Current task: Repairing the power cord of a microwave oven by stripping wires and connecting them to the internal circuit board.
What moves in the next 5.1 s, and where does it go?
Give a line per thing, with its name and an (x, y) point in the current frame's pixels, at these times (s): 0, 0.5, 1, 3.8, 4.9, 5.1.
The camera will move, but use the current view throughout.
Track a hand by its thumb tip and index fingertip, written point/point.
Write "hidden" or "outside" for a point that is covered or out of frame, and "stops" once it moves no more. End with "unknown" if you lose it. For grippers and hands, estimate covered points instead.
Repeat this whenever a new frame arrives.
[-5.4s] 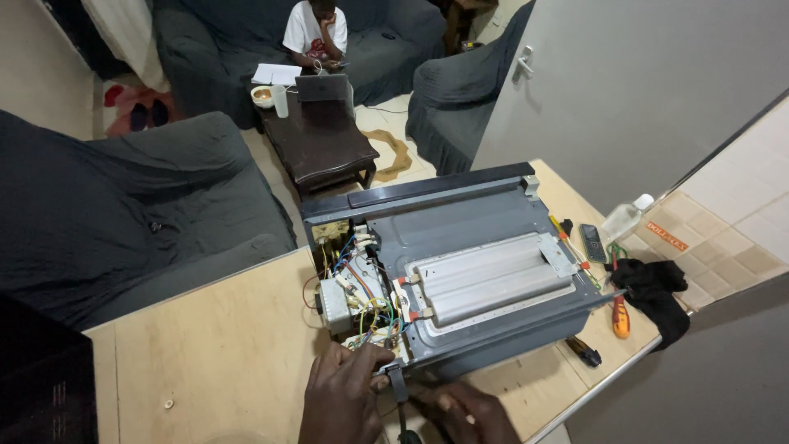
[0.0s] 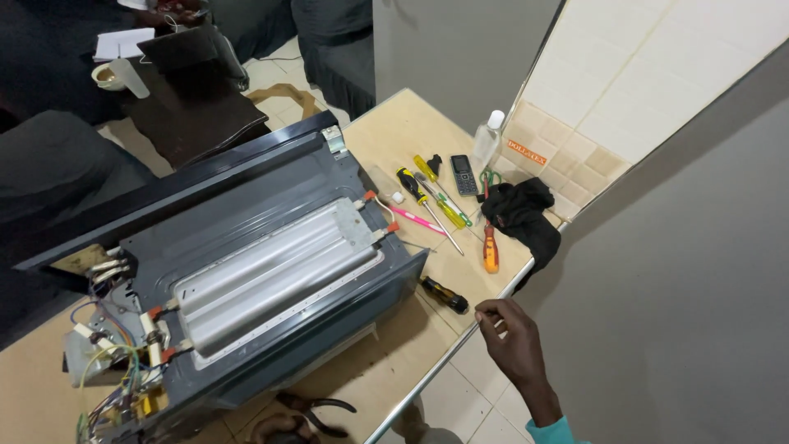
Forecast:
thin metal rod tool: (417, 245) (417, 245) hidden (382, 297) outside outside
right hand: (478, 316)/(475, 313) (474, 268)/(473, 265) (423, 252)/(420, 244) (441, 279)/(419, 295) outside outside

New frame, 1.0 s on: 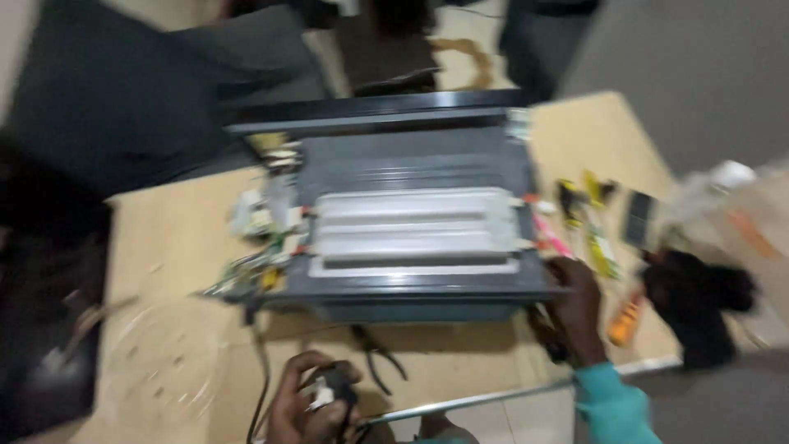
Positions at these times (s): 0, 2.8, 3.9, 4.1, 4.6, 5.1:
black power cord with plug: (330, 392) hidden (204, 363) (198, 372) (219, 388) (278, 390)
thin metal rod tool: hidden (498, 305) (228, 416) (234, 410) (239, 417) (299, 391)
small white fuse cover: hidden hidden (107, 400) (98, 405) (118, 427) (194, 406)
right hand: (548, 276)/(549, 266) (567, 321)/(530, 321) (300, 422)/(298, 385) (309, 415)/(306, 382) (321, 413)/(317, 387) (340, 381)/(348, 366)

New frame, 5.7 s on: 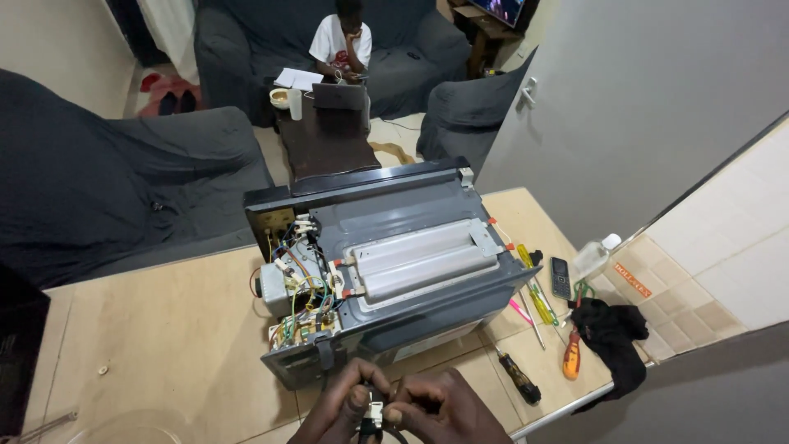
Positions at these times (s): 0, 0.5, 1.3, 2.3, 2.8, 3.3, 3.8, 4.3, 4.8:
black power cord with plug: (372, 414) (372, 410) (352, 416) (302, 427) (317, 428) (325, 427) stops
thin metal rod tool: hidden hidden hidden (420, 387) (368, 438) (360, 432) (366, 432) (378, 428) (399, 423)
small white fuse cover: (376, 412) (396, 401) (417, 389) (408, 391) stops
left hand: (367, 384)/(388, 397) (370, 379)/(383, 385) (332, 402)/(364, 400) (265, 396)/(311, 398) (281, 396)/(326, 401) (299, 401)/(329, 401) (301, 397)/(336, 406) (291, 385)/(334, 404) (298, 377)/(342, 408)
right hand: (380, 406)/(401, 428) (373, 390)/(403, 411) (432, 392)/(439, 412) (436, 407)/(426, 402) (374, 443)/(372, 436) (371, 438)/(369, 433) (372, 439)/(373, 434) (387, 424)/(379, 412) (437, 423)/(414, 408)

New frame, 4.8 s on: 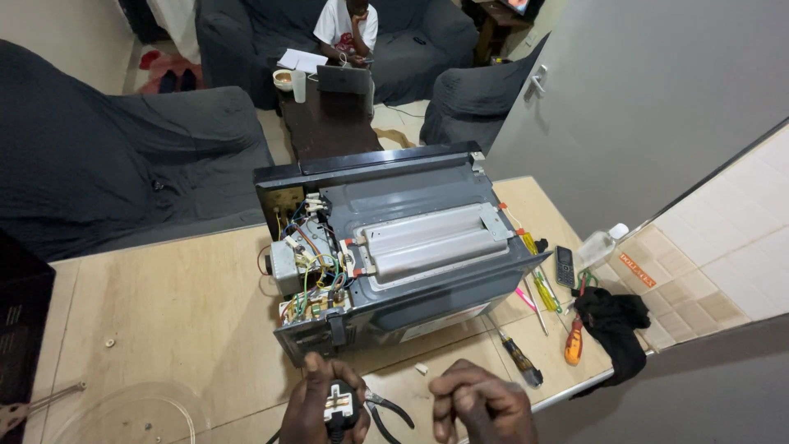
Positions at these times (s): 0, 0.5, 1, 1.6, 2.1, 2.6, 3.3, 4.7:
black power cord with plug: (339, 406) (362, 410) (356, 409) (357, 411) (356, 407) (355, 407) (365, 409) (366, 403)
thin metal rod tool: (417, 396) (445, 390) (408, 385) (417, 387) (438, 389) (411, 388) (416, 361) (388, 372)
left hand: (313, 352)/(355, 384) (329, 352)/(379, 391) (328, 354)/(370, 390) (337, 351)/(374, 389) (332, 353)/(372, 391) (331, 353)/(372, 391) (346, 355)/(376, 389) (345, 355)/(378, 385)
right hand: (455, 397)/(431, 383) (425, 391)/(415, 389) (392, 388)/(383, 386) (405, 387)/(395, 387) (425, 387)/(417, 386) (399, 387)/(393, 386) (413, 359)/(405, 367) (372, 402)/(383, 415)

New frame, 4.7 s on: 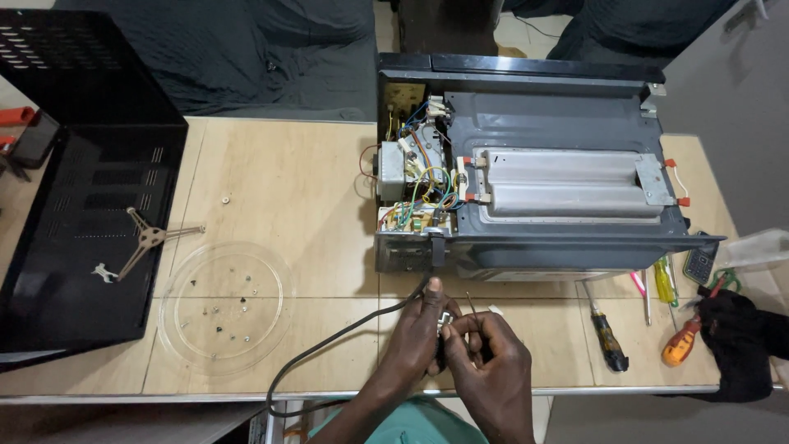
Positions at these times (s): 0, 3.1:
black power cord with plug: (443, 331) (196, 386)
left hand: (434, 278)/(457, 318) outside
right hand: (448, 331)/(456, 346) (513, 337)/(498, 364)

